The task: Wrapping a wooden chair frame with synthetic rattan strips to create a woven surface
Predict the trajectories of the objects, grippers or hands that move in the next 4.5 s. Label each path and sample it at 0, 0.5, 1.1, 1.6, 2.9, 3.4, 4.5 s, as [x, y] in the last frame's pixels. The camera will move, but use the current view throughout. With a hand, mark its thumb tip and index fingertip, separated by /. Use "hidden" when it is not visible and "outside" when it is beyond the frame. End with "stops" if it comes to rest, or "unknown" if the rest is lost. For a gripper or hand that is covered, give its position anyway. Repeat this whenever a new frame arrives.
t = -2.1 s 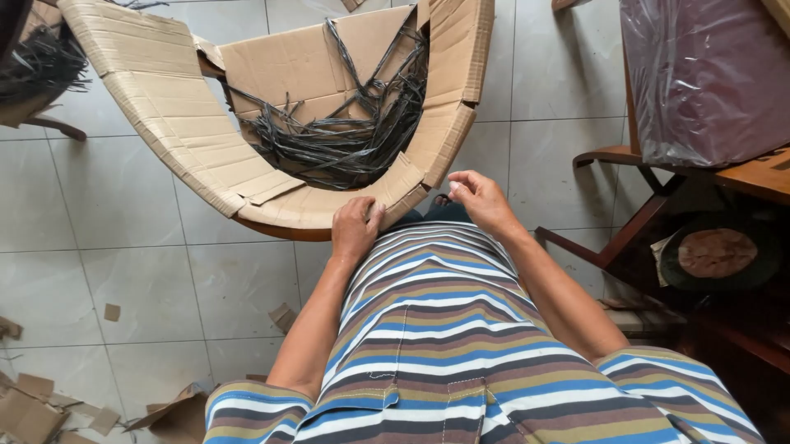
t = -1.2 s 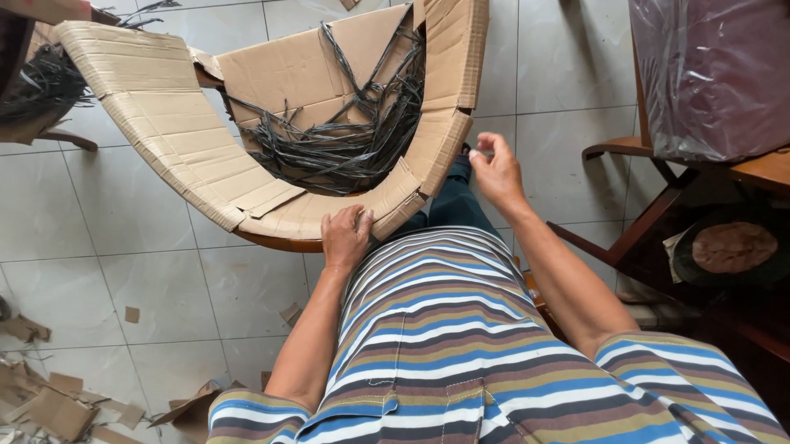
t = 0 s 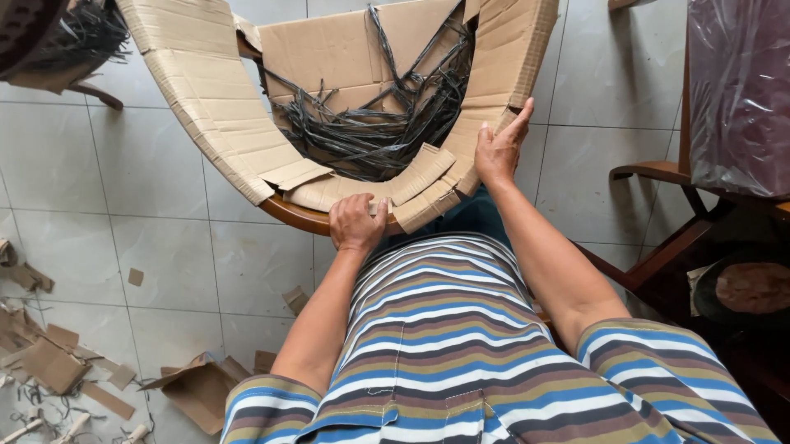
creased cardboard armrest wrap: [491, 104] [495, 103] [494, 102] [495, 99] [495, 98] [494, 102] [515, 50]
right hand: [487, 125]/[534, 96] [488, 125]/[534, 96] [489, 126]/[534, 96] [488, 123]/[535, 94] [487, 121]/[534, 94] [487, 120]/[534, 93] [447, 54]/[444, 60]

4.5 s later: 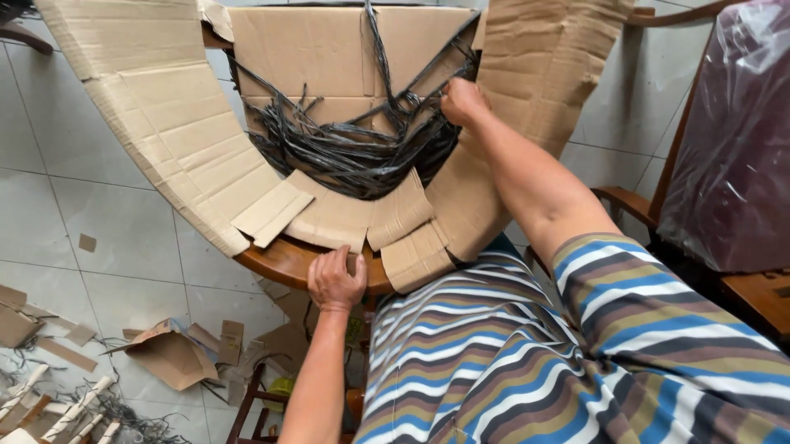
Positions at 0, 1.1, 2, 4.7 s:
creased cardboard armrest wrap: [525, 123] [525, 123] [506, 161] [490, 158]
black plastic strip: [441, 109] [426, 143] [466, 360] hidden
left hand: [359, 256]/[348, 247] [358, 260]/[347, 249] [431, 286]/[430, 273] [394, 235]/[397, 224]
right hand: [449, 98]/[444, 100] [438, 140]/[432, 126] [469, 368]/[466, 352] unknown

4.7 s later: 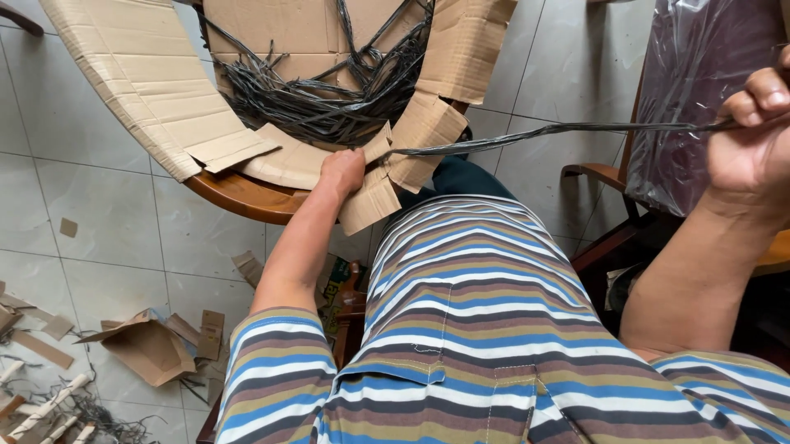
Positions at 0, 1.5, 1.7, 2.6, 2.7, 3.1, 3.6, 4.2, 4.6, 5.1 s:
creased cardboard armrest wrap: [447, 91] [459, 84] [461, 77] [538, 20] [538, 20] [538, 20] [538, 20] [473, 44] [463, 53] [477, 35]
black plastic strip: hidden hidden [715, 62] [589, 80] [584, 75] [662, 30] [611, 54] [551, 70] [509, 65] [514, 46]
left hand: [352, 167]/[357, 160] [397, 176]/[379, 157] [416, 148]/[404, 133] [576, 61]/[574, 58] [566, 42]/[565, 41] [440, 4]/[443, 5] [556, 41]/[552, 42] [490, 78]/[453, 41] [478, 98]/[452, 54] [506, 66]/[466, 16]

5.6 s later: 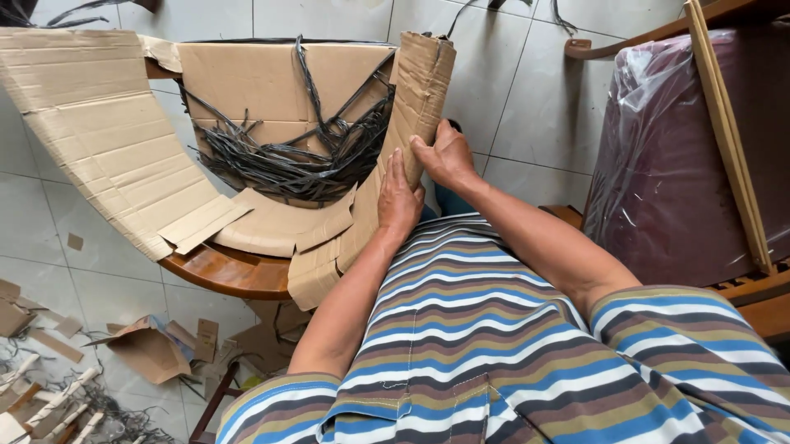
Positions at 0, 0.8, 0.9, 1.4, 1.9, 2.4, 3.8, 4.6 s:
creased cardboard armrest wrap: [405, 142] [425, 129] [428, 129] [437, 107] [422, 128] [420, 123] [399, 152] [421, 191]
black plastic strip: hidden hidden hidden [473, 121] hidden hidden [437, 112] [443, 91]
left hand: [420, 187]/[397, 149] [405, 116]/[401, 115] [407, 113]/[403, 112] [414, 87]/[413, 98] [398, 105]/[401, 119] [398, 106]/[403, 112] [442, 104]/[451, 94] [435, 103]/[451, 106]
right hand: [412, 137]/[432, 128] [416, 152]/[433, 152] [417, 151]/[433, 152] [424, 141]/[436, 123] [441, 116]/[433, 120] [433, 123]/[428, 123] [442, 111]/[437, 103] [475, 64]/[459, 65]

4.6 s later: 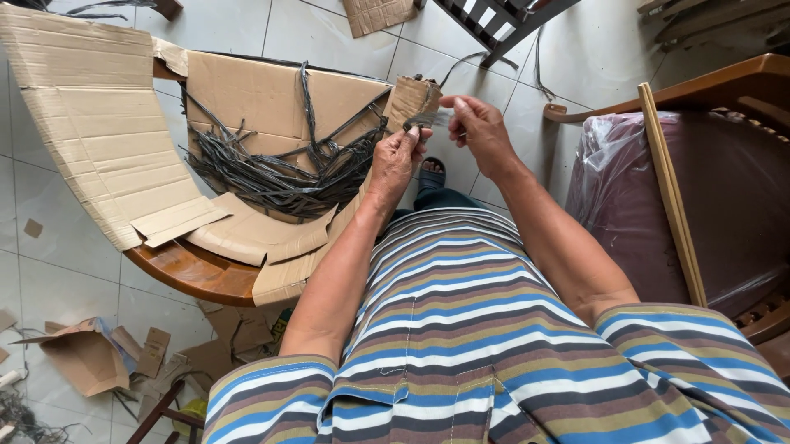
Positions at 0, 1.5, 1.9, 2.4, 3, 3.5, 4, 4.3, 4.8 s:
black plastic strip: [426, 121] [438, 119] [428, 119] [416, 119] [413, 122] [409, 122] [404, 122] [405, 128] [411, 138]
left hand: [417, 130]/[432, 135] [421, 114]/[425, 123] [420, 117]/[423, 117] [421, 116]/[425, 116] [412, 107]/[416, 113] [408, 106]/[410, 122] [407, 106]/[410, 119] [406, 108]/[401, 106] [418, 147]/[408, 135]
right hand: [457, 101]/[442, 100] [495, 92]/[488, 105] [476, 103]/[479, 80] [425, 133]/[428, 116] [413, 134]/[422, 126] [410, 134]/[417, 123] [408, 137]/[405, 131] [408, 142]/[409, 140] [416, 132]/[410, 136]

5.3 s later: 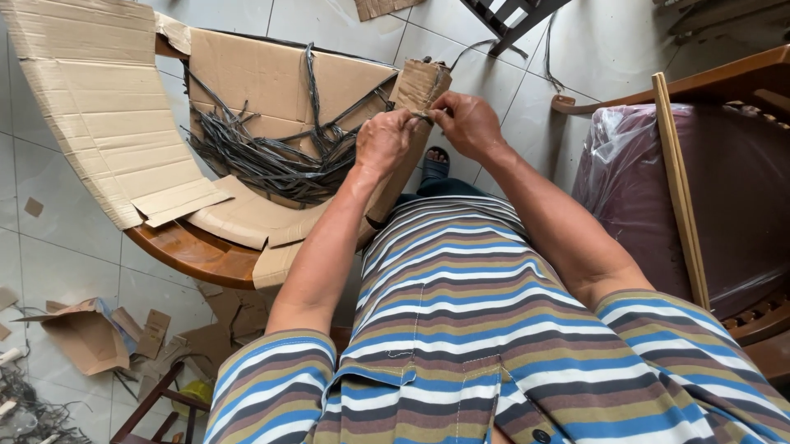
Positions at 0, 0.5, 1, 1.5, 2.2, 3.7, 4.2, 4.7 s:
black plastic strip: [422, 116] [433, 121] [441, 122] [439, 117] [438, 103] [415, 101] [419, 102] [419, 117]
left hand: [417, 122]/[414, 129] [416, 115]/[424, 119] [428, 108]/[431, 117] [437, 130]/[442, 115] [438, 123]/[436, 124] [419, 103]/[423, 117] [424, 103]/[423, 101] [415, 127]/[414, 93]
right hand: [432, 112]/[431, 112] [467, 124]/[471, 132] [481, 130]/[482, 140] [454, 145]/[453, 141] [475, 79]/[456, 83] [425, 111]/[425, 103] [433, 114]/[432, 114] [424, 127]/[420, 113]

